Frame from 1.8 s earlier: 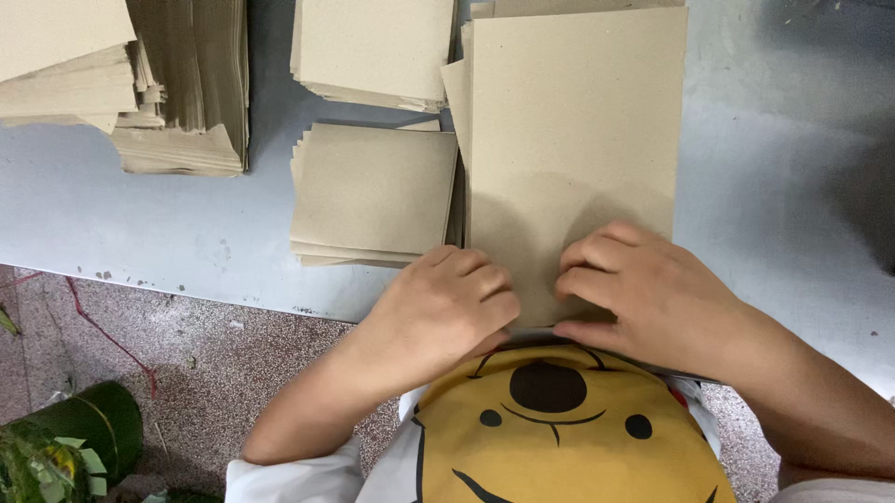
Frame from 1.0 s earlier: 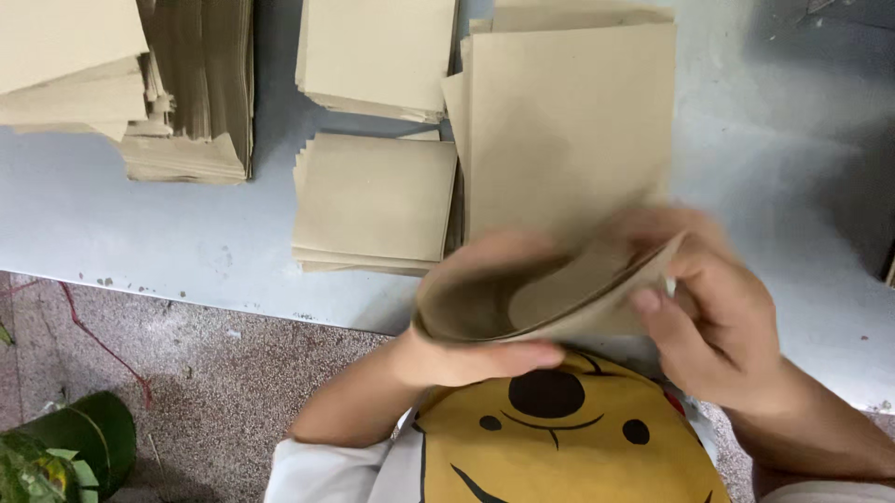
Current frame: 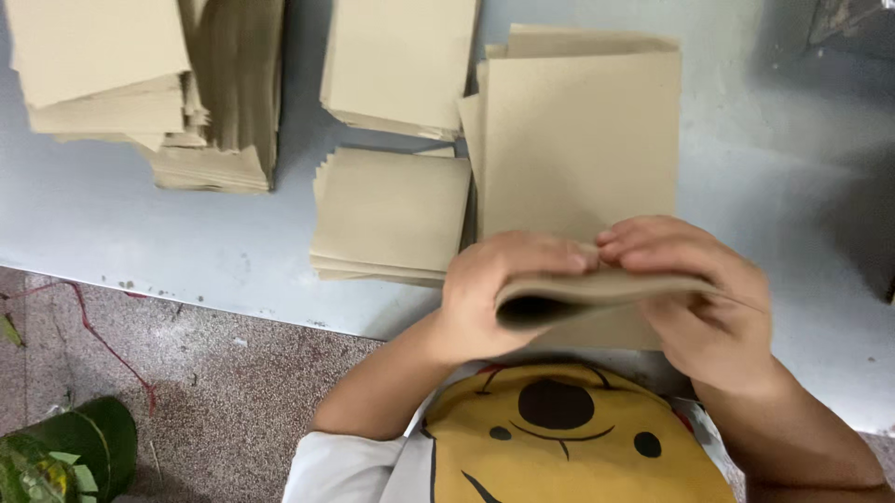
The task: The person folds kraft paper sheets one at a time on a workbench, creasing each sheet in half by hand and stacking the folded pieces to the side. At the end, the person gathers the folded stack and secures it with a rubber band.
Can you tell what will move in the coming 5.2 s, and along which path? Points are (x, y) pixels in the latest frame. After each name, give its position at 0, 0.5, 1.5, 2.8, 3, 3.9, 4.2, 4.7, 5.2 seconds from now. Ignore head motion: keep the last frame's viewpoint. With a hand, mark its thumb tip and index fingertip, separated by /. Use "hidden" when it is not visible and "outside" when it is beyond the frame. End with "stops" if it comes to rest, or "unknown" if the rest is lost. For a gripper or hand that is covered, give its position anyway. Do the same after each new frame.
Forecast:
kraft paper sheet: (594, 296) (648, 370) (389, 212) (388, 214) (388, 214) (388, 214) (388, 214) hidden hidden
kraft paper sheet: (580, 189) (580, 189) (580, 189) (602, 265) (590, 275) (590, 355) (516, 284) (385, 207) (375, 186)
left hand: (582, 308)/(570, 259) (596, 373)/(628, 343) (382, 277)/(407, 255) (584, 279)/(523, 196) (541, 304)/(512, 229) (546, 362)/(553, 351) (382, 327)/(401, 323) (403, 296)/(390, 239) (476, 341)/(475, 277)
right hand: (644, 291)/(633, 268) (687, 321)/(694, 319) (557, 364)/(565, 328) (663, 272)/(698, 199) (652, 266)/(640, 254) (617, 320)/(631, 308) (636, 293)/(655, 253) (580, 354)/(574, 317) (583, 352)/(579, 317)

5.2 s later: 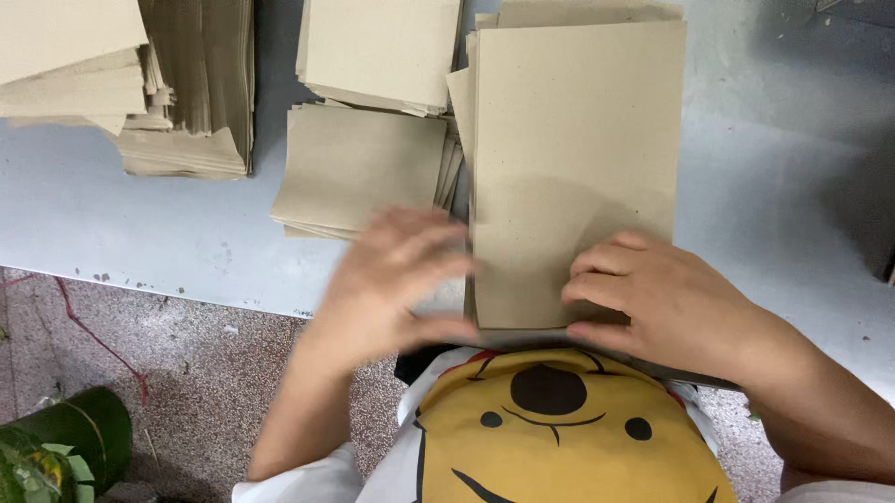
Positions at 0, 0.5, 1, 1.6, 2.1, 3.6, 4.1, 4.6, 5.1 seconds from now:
kraft paper sheet: (576, 176) (589, 256) (576, 251) (602, 340) (514, 277) (368, 179) stops
kraft paper sheet: hidden hidden (573, 173) (573, 173) (573, 173) (568, 209) (600, 252) (596, 323) (596, 338)
left hand: (470, 328)/(468, 263) (564, 308)/(518, 201) (580, 267)/(541, 202) (589, 367)/(547, 356) (400, 291)/(425, 272) (535, 308)/(426, 154) (568, 278)/(580, 232) (553, 322)/(562, 296) (494, 371)/(490, 360)
right hand: (577, 337)/(573, 302) (630, 303)/(610, 276) (656, 246)/(654, 221) (636, 296)/(656, 294) (593, 293)/(630, 227) (619, 323)/(601, 312) (640, 241)/(677, 177) (631, 305)/(689, 239) (676, 266)/(697, 266)

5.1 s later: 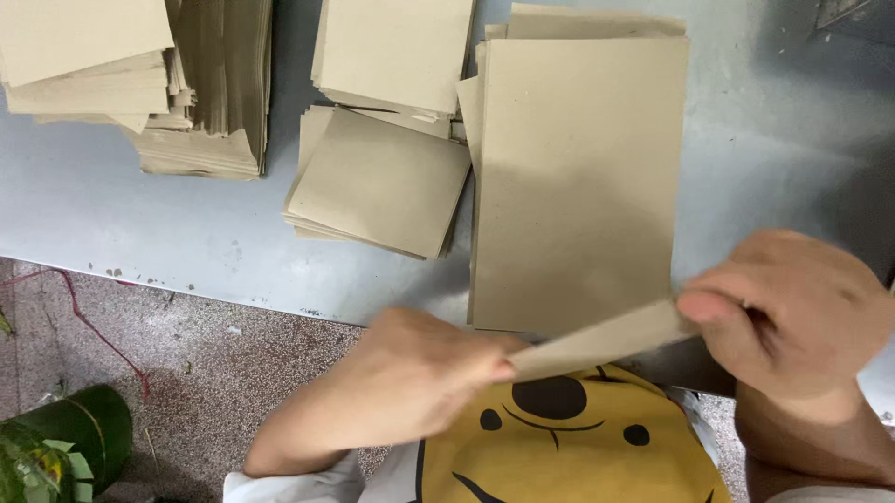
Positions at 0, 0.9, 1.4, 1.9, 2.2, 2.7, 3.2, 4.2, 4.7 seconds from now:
kraft paper sheet: (598, 342) (369, 181) stops
left hand: (497, 373)/(492, 363) (436, 286)/(439, 266) (501, 345)/(498, 321) (497, 343)/(493, 320) (498, 335)/(490, 321) (495, 334)/(491, 307) (501, 327)/(490, 310) (490, 321)/(491, 312) (485, 342)/(492, 325)
right hand: (678, 274)/(699, 274) (561, 355)/(557, 309) (558, 343)/(559, 306) (562, 346)/(559, 304) (561, 342)/(559, 304) (568, 346)/(556, 307) (590, 360)/(562, 302) (613, 363)/(586, 301) (638, 349)/(596, 296)

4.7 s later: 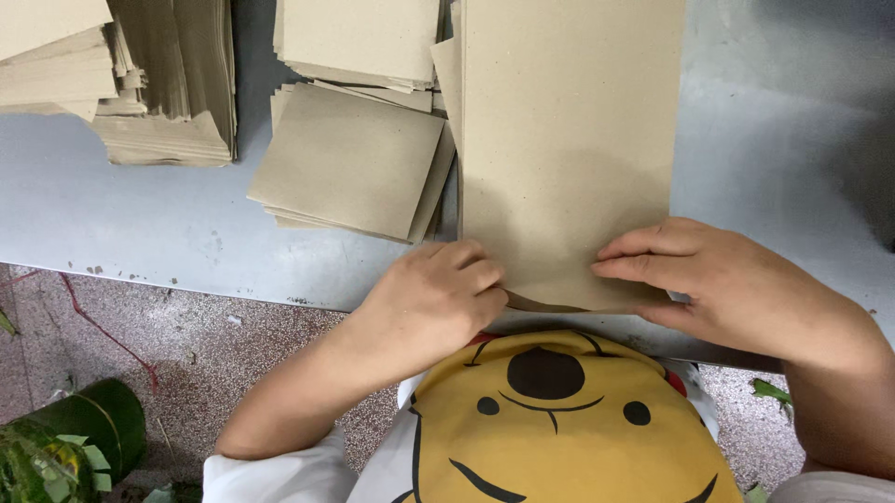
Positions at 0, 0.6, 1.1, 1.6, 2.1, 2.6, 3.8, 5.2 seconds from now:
kraft paper sheet: (569, 154) (568, 155) (567, 135) (602, 198) (601, 226) (607, 340) (362, 171) (362, 171)
left hand: (482, 321)/(489, 303) (488, 323)/(488, 312) (527, 276)/(506, 217) (549, 240)/(530, 161) (534, 220)/(535, 193) (584, 343)/(583, 329) (472, 316)/(462, 273) (495, 331)/(500, 288)
right hand: (639, 320)/(595, 268) (642, 321)/(594, 268) (599, 287)/(596, 262) (648, 206)/(714, 114) (653, 215)/(674, 196) (579, 334)/(621, 306) (575, 326)/(575, 286) (597, 322)/(587, 292)

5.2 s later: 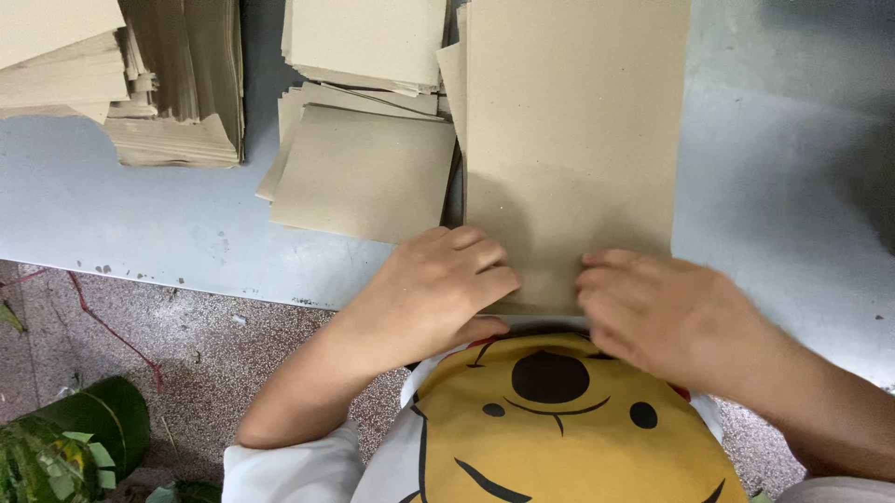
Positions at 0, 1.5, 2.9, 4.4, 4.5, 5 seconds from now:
kraft paper sheet: (573, 154) (592, 344) (363, 160) stops
kraft paper sheet: hidden (576, 154) (576, 154) (628, 240) (622, 228) (619, 222)
left hand: (498, 333)/(503, 291) (591, 343)/(587, 321) (501, 326)/(501, 296) (554, 261)/(544, 217) (549, 249)/(539, 226) (572, 246)/(542, 208)
right hand: (600, 325)/(590, 295) (588, 329)/(610, 295) (582, 326)/(580, 281) (678, 229)/(698, 200) (678, 229)/(710, 176) (662, 216)/(670, 195)

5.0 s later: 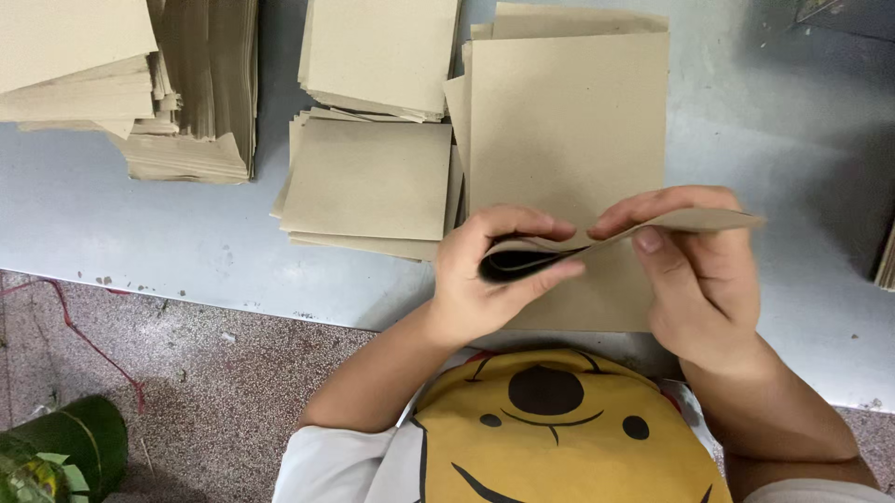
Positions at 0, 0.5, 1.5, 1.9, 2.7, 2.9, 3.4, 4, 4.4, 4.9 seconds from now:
kraft paper sheet: (608, 243) (611, 271) (382, 190) (367, 182) stops
kraft paper sheet: (566, 177) (566, 177) (566, 177) (566, 177) (566, 177) (566, 177) (566, 177) (544, 265) (596, 263) (572, 351)
left hand: (564, 266)/(535, 229) (539, 279)/(541, 268) (316, 231)/(357, 195) (477, 327)/(474, 286) (496, 345)/(492, 316) (494, 341)/(486, 314) (487, 337)/(485, 319) (544, 310)/(531, 202) (555, 280)/(543, 235) (557, 354)/(536, 338)
right hand: (648, 239)/(655, 219) (658, 264)/(661, 243) (569, 343)/(565, 299) (573, 347)/(575, 315) (571, 339)/(576, 311) (568, 343)/(576, 308) (574, 337)/(572, 305) (623, 316)/(626, 282) (654, 257)/(662, 230) (566, 319)/(579, 312)

